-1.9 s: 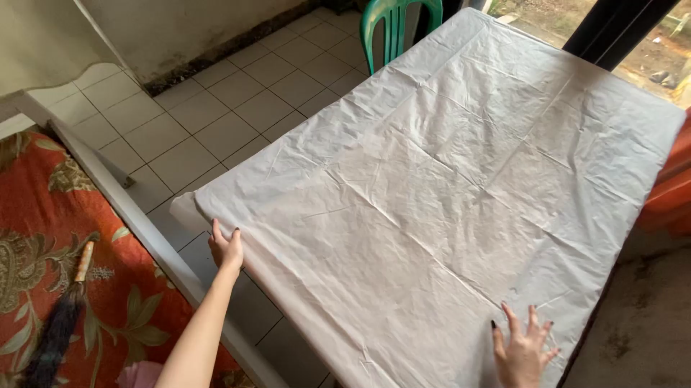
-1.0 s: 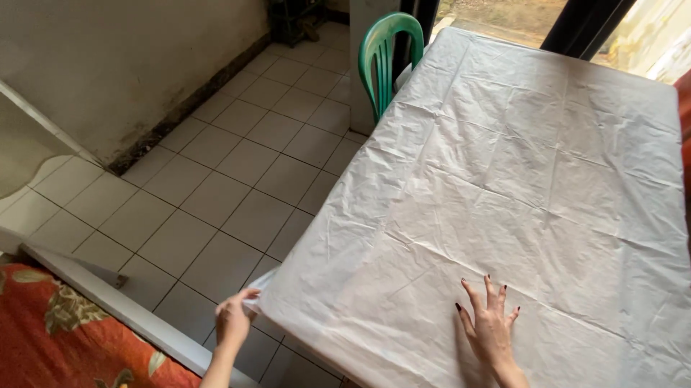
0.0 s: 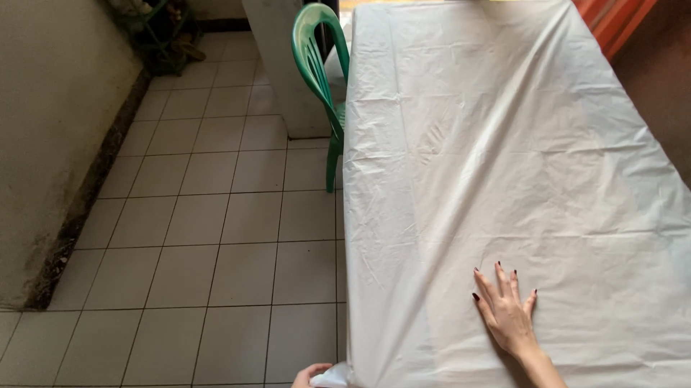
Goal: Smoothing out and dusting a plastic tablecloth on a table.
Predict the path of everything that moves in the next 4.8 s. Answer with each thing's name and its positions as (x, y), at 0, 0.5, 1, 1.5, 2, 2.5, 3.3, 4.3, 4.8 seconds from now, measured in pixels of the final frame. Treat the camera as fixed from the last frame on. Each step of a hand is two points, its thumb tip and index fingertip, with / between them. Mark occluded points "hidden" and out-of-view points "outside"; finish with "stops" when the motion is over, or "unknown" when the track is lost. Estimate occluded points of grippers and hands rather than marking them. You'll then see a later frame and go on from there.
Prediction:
white plastic tablecloth: (497, 178) (494, 177) (455, 143) (450, 144) (449, 134) (442, 117) (433, 97) (431, 72) (441, 67)
left hand: (327, 382)/(330, 374) (307, 362)/(310, 350) (282, 306)/(286, 297) (322, 180)/(329, 173) (344, 145)/(352, 122) (353, 104)/(364, 79) (355, 75)/(362, 54) (373, 34)/(384, 19) (366, 25)/(375, 11)
right hand: (476, 298)/(477, 271) (467, 300)/(469, 273) (396, 255)/(411, 230) (390, 243)/(408, 225) (395, 228)/(419, 215) (364, 165)/(384, 157) (370, 140)/(390, 127) (372, 88)/(391, 79) (369, 79)/(386, 67)

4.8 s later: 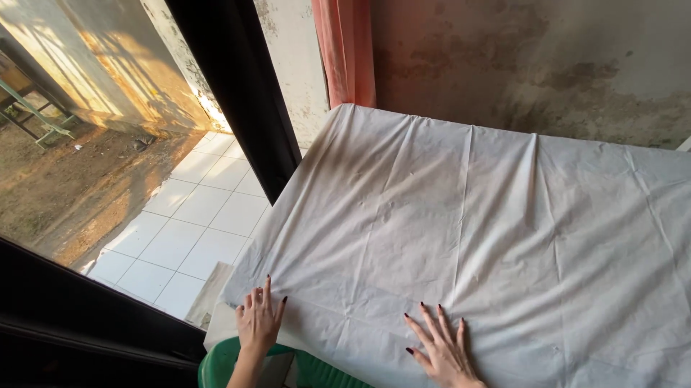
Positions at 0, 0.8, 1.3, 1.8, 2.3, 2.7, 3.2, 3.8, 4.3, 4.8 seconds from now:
white plastic tablecloth: (480, 253) (504, 259) (506, 264) (511, 273) (537, 264) (547, 248) (525, 228) (518, 212) (522, 195) (516, 191)
left hand: (284, 303)/(265, 278) (261, 305)/(231, 284) (254, 301)/(222, 304) (311, 281)/(284, 261) (598, 312)/(580, 278) (629, 301)/(610, 269) (568, 234)/(553, 213) (568, 192)/(554, 173) (567, 167)/(564, 150) (511, 143)/(503, 130)
right hand: (411, 349)/(407, 313) (508, 353)/(518, 326) (591, 387)/(610, 361) outside outside outside outside outside (612, 175)/(613, 158) outside

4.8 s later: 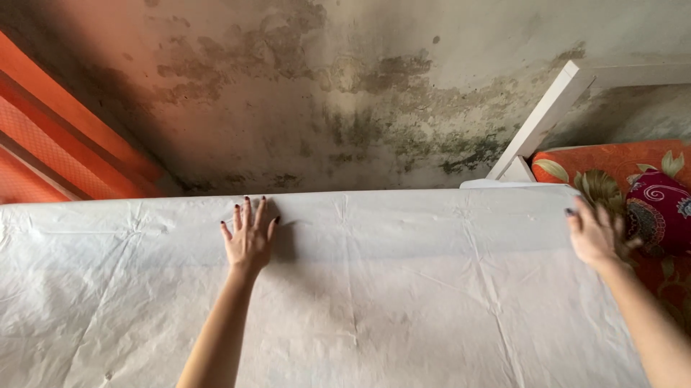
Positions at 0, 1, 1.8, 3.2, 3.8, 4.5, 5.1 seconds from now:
white plastic tablecloth: (292, 313) (278, 346) (294, 373) (297, 367) outside outside (384, 379)
left hand: (278, 220)/(266, 197) outside outside outside outside outside outside
right hand: (568, 211)/(573, 197) outside/(634, 386) outside outside outside outside outside

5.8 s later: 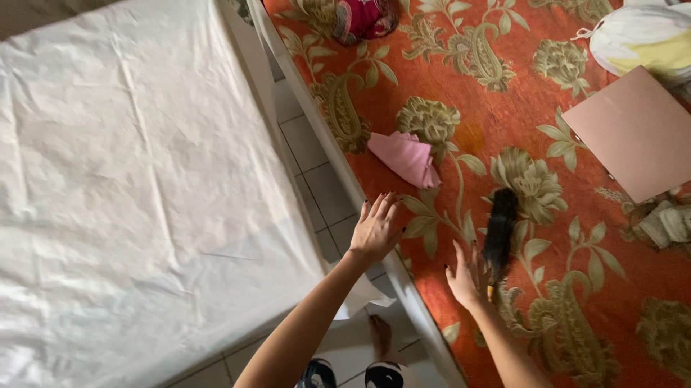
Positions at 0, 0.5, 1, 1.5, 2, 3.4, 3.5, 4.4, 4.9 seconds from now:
black feather duster with wooden handle: (498, 240) (498, 248) (428, 172) (133, 249) (157, 284) (27, 290) (28, 238) (115, 242) (149, 200)
left hand: (400, 235)/(393, 201) (422, 240)/(410, 210) (360, 240)/(349, 218) (142, 320)/(121, 307) (151, 317)/(111, 316) (78, 376)/(77, 376) (91, 368)/(79, 373) (156, 338)/(128, 357) (189, 330)/(170, 334)
right hand: (446, 266)/(457, 237) (470, 301)/(474, 272) (413, 231)/(420, 216) (222, 267)/(208, 251) (216, 255)/(201, 251) (116, 261)/(101, 260) (117, 240)/(102, 234) (193, 222)/(187, 218) (233, 196)/(224, 192)

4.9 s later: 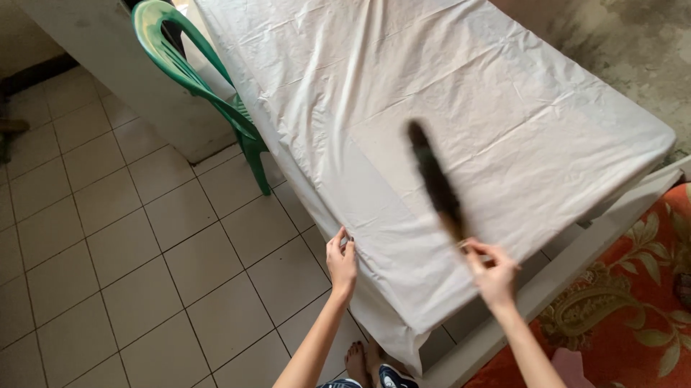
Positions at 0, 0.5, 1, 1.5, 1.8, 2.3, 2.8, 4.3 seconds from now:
black feather duster with wooden handle: (439, 186) (369, 270) (450, 242) (426, 216) (384, 216) (394, 127) (305, 165) (286, 101)
left hand: (350, 241)/(343, 228) (351, 262)/(338, 250) (365, 276)/(351, 256) (341, 260)/(341, 250) (324, 227)/(326, 220) (307, 177)/(301, 175) (296, 165)/(290, 161) (250, 117)/(257, 114)
right hand: (467, 252)/(467, 243) (430, 327)/(425, 316) (480, 312)/(480, 304) (461, 294)/(458, 283) (418, 270)/(419, 263) (412, 179)/(415, 172) (346, 208)/(346, 200) (299, 146)/(304, 145)

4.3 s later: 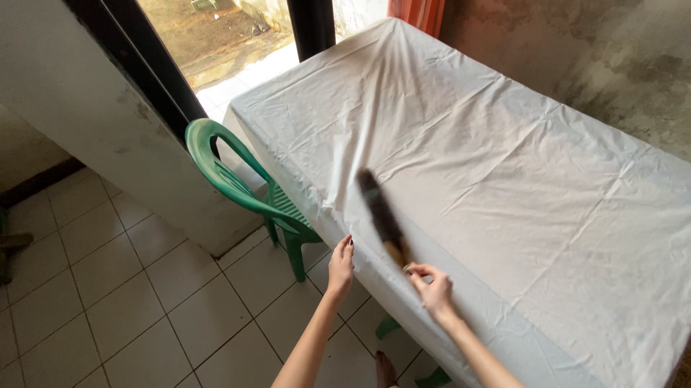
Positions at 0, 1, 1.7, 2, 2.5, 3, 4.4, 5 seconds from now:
black feather duster with wooden handle: (384, 221) (337, 191) (356, 155) (299, 157) (355, 132) (296, 132) (298, 99) (322, 71)
left hand: (349, 244)/(348, 234) (325, 197)/(315, 190) (300, 171)/(295, 164) (291, 153)/(286, 145) (282, 149)/(277, 139) (269, 132)/(268, 123) (250, 103)/(243, 93) (242, 98)/(229, 87)
right hand: (414, 272)/(414, 267) (375, 231)/(375, 228) (370, 196)/(374, 194) (326, 197)/(328, 192) (354, 172)/(360, 171) (316, 169)/(319, 165) (303, 134)/(307, 133) (317, 102)/(322, 103)

